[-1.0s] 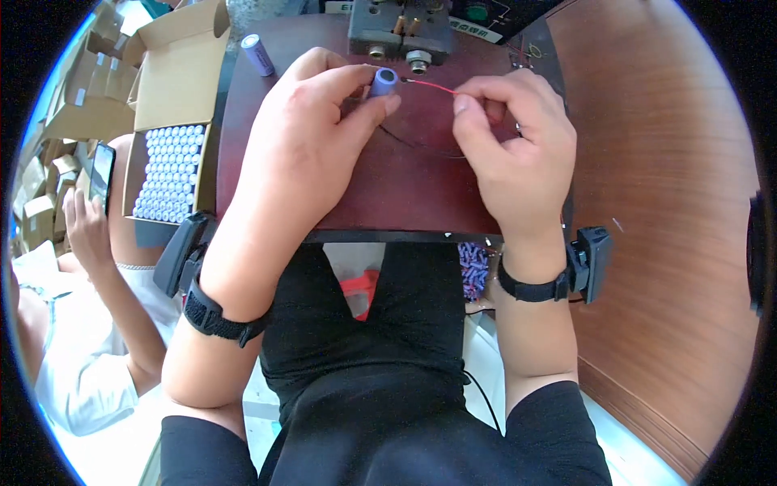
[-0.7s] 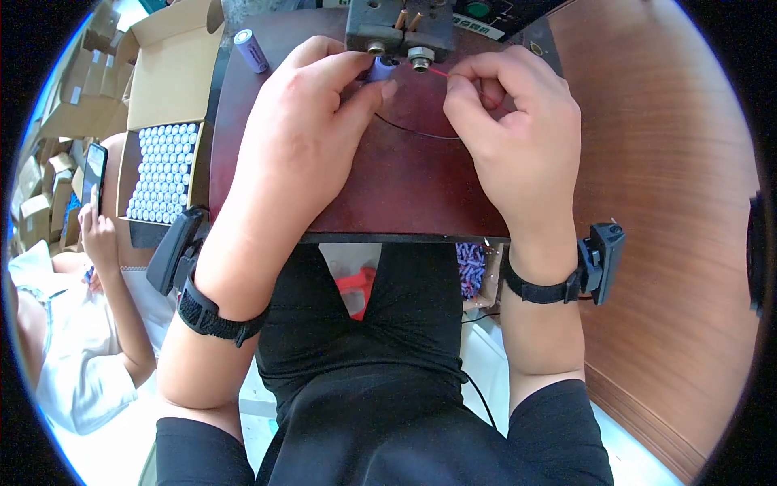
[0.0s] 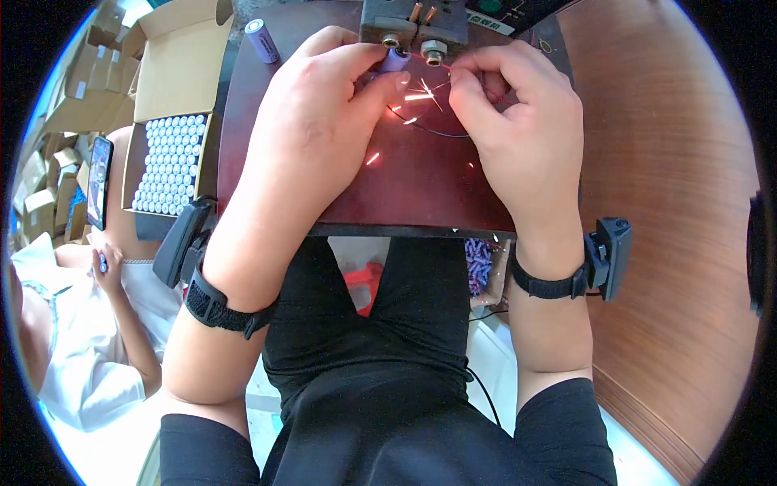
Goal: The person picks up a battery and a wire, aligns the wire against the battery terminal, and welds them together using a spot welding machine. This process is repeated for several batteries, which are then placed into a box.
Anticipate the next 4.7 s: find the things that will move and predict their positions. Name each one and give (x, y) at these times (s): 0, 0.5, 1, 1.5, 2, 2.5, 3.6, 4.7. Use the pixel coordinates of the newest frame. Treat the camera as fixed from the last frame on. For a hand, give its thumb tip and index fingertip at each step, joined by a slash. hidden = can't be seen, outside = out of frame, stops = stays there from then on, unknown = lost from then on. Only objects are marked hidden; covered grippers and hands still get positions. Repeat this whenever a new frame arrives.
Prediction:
purple cylindrical battery: (392, 62) (447, 169) hidden hidden hidden hidden hidden hidden
red and black wire lead: (444, 68) (494, 173) hidden hidden hidden hidden hidden hidden
purple cylindrical battery: (262, 41) (262, 41) (307, 46) (357, 79) (401, 94) (399, 99) (404, 161) (402, 71)
red and black wire lead: hidden hidden hidden hidden (524, 119) hidden (514, 133) (501, 103)
left hand: (396, 80)/(382, 58) (356, 96)/(341, 72) (325, 59)/(324, 46) (377, 98)/(363, 72) (398, 115)/(397, 78) (394, 118)/(401, 82) (450, 167)/(425, 162) (410, 90)/(400, 62)
right hand: (463, 74)/(467, 68) (523, 183)/(527, 175) (555, 264)/(561, 253) (549, 148)/(554, 146) (534, 133)/(541, 131) (549, 126)/(549, 116) (518, 164)/(539, 114) (482, 98)/(487, 91)

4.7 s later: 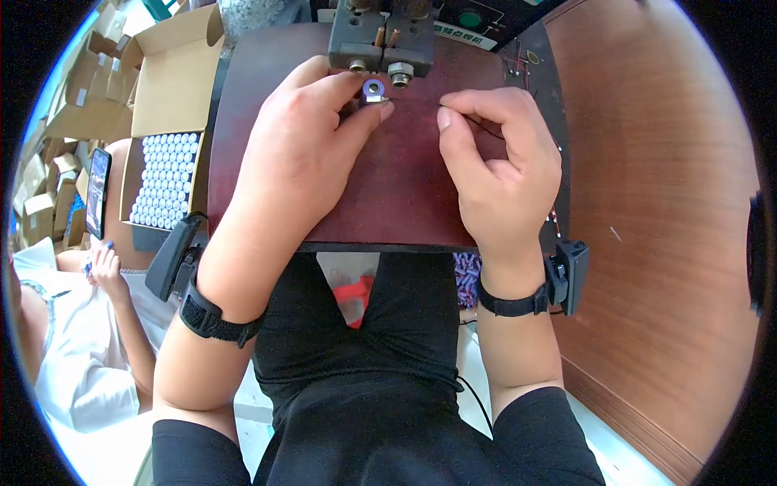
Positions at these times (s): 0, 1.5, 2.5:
purple cylindrical battery: (373, 92) (374, 76) (380, 77)
red and black wire lead: (467, 118) (462, 100) (449, 85)
left hand: (382, 109)/(374, 82) (388, 95)/(364, 72) (397, 94)/(392, 68)
right hand: (449, 114)/(453, 107) (443, 98)/(447, 94) (457, 89)/(462, 76)

